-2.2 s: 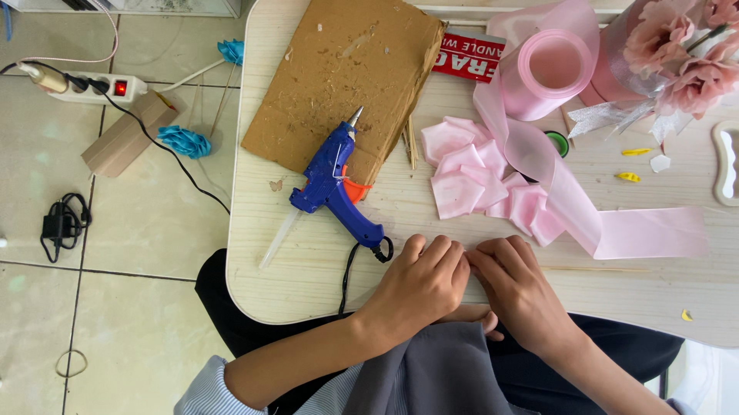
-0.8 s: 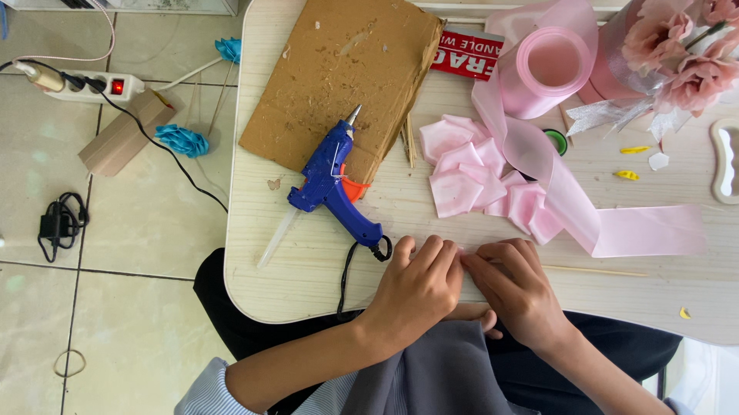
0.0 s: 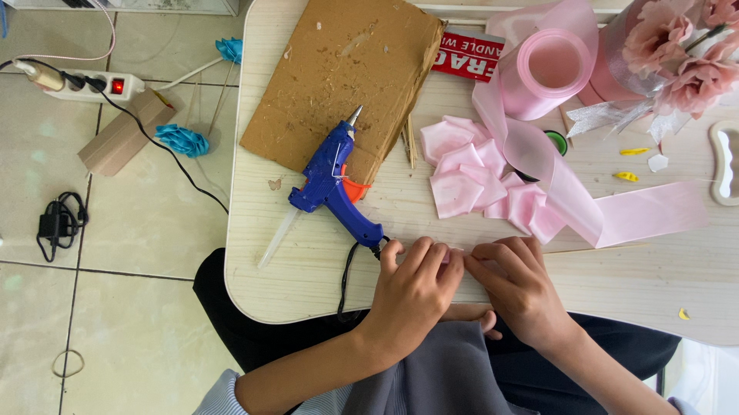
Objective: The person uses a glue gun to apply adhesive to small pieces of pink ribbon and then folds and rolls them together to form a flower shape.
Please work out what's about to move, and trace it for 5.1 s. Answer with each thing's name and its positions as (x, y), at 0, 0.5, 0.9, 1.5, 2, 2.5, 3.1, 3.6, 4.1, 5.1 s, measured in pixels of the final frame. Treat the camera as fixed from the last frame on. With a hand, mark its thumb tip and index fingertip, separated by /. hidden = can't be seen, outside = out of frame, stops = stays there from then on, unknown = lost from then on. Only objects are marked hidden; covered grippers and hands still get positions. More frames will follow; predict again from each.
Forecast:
blue hot glue gun: (329, 179) (329, 179) (329, 179) (329, 179) (329, 179) (329, 179) (329, 179) (329, 179) (329, 179) (576, 249)
small folded pink ribbon piece: (456, 252) (451, 253) (447, 254) (450, 253) (447, 254) (441, 256) stops
long thin wooden skewer: (572, 250) (569, 261) (573, 263) (574, 262) (575, 265) (570, 264) (567, 266) (546, 259) stops
left hand: (441, 261)/(451, 257) (442, 262)/(446, 262) (427, 269)/(436, 255) (442, 262)/(451, 258) (486, 290)/(454, 262) (485, 300)/(458, 265) (498, 309)/(463, 266) (494, 307)/(458, 264) (475, 304)/(456, 299) (466, 300)/(456, 264)
right hand: (479, 281)/(462, 254) (477, 278)/(464, 258) (478, 279)/(466, 257) (478, 275)/(465, 259) (484, 271)/(467, 262) (482, 271)/(469, 264) (489, 271)/(486, 276) (487, 273)/(484, 278) (367, 251)/(396, 204) (584, 294)/(542, 276)

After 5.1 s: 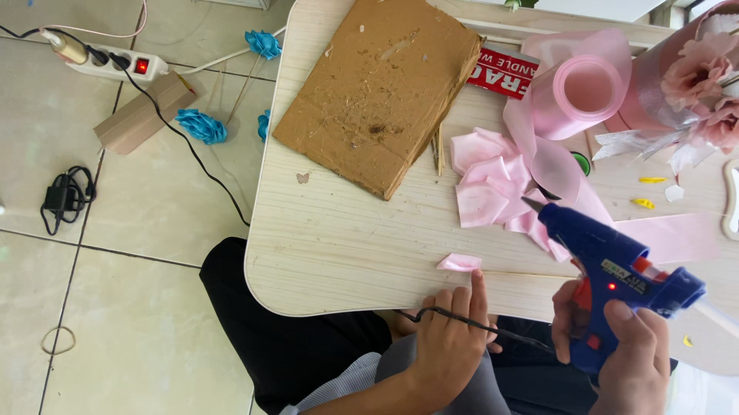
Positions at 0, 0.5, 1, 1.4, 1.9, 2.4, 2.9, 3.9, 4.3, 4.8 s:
blue hot glue gun: (608, 267) (573, 302) (566, 304) (561, 304) (561, 303) (562, 301) (564, 299) (563, 301) (570, 299) (427, 171)
left hand: (485, 309)/(478, 272) (484, 310)/(480, 271) (486, 307)/(479, 271) (488, 309)/(479, 271) (490, 309)/(479, 271) (487, 305)/(479, 271) (486, 306)/(480, 271) (484, 303)/(480, 271) (482, 302)/(479, 271) (475, 308)/(476, 304)
right hand: (612, 312)/(566, 291) (577, 327)/(545, 343) (569, 325)/(543, 354) (566, 324)/(547, 359) (566, 325)/(552, 362) (566, 321)/(554, 365) (566, 320)/(558, 367) (565, 324)/(560, 369) (572, 322)/(556, 355) (427, 229)/(446, 197)

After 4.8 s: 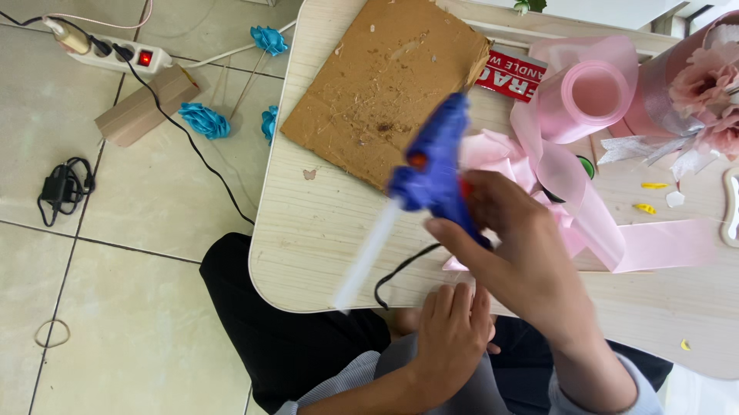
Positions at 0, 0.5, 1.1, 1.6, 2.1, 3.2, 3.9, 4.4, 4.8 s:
blue hot glue gun: (436, 167) (370, 157) stops
small folded pink ribbon piece: (455, 265) (465, 262) (480, 258) (483, 258) (482, 256) hidden hidden hidden (477, 253)
long thin wooden skewer: (593, 271) (593, 271) (591, 265) (595, 267) (592, 259) (601, 247) (598, 242) (599, 250) (600, 256)
left hand: (478, 306)/(479, 302) (478, 300)/(477, 310) (510, 308)/(477, 272) (478, 267)/(479, 264) (476, 263)/(484, 260) (470, 256)/(477, 256) (483, 263)/(477, 259) (471, 258)/(472, 268) (462, 248)/(475, 242)
right hand: (436, 225)/(454, 194) (416, 195)/(429, 180) (500, 273)/(494, 262) (511, 270)/(496, 260) (519, 265)/(495, 253) (503, 308)/(494, 261) (500, 261)/(492, 253) (495, 260)/(493, 254) (491, 259)/(490, 252)

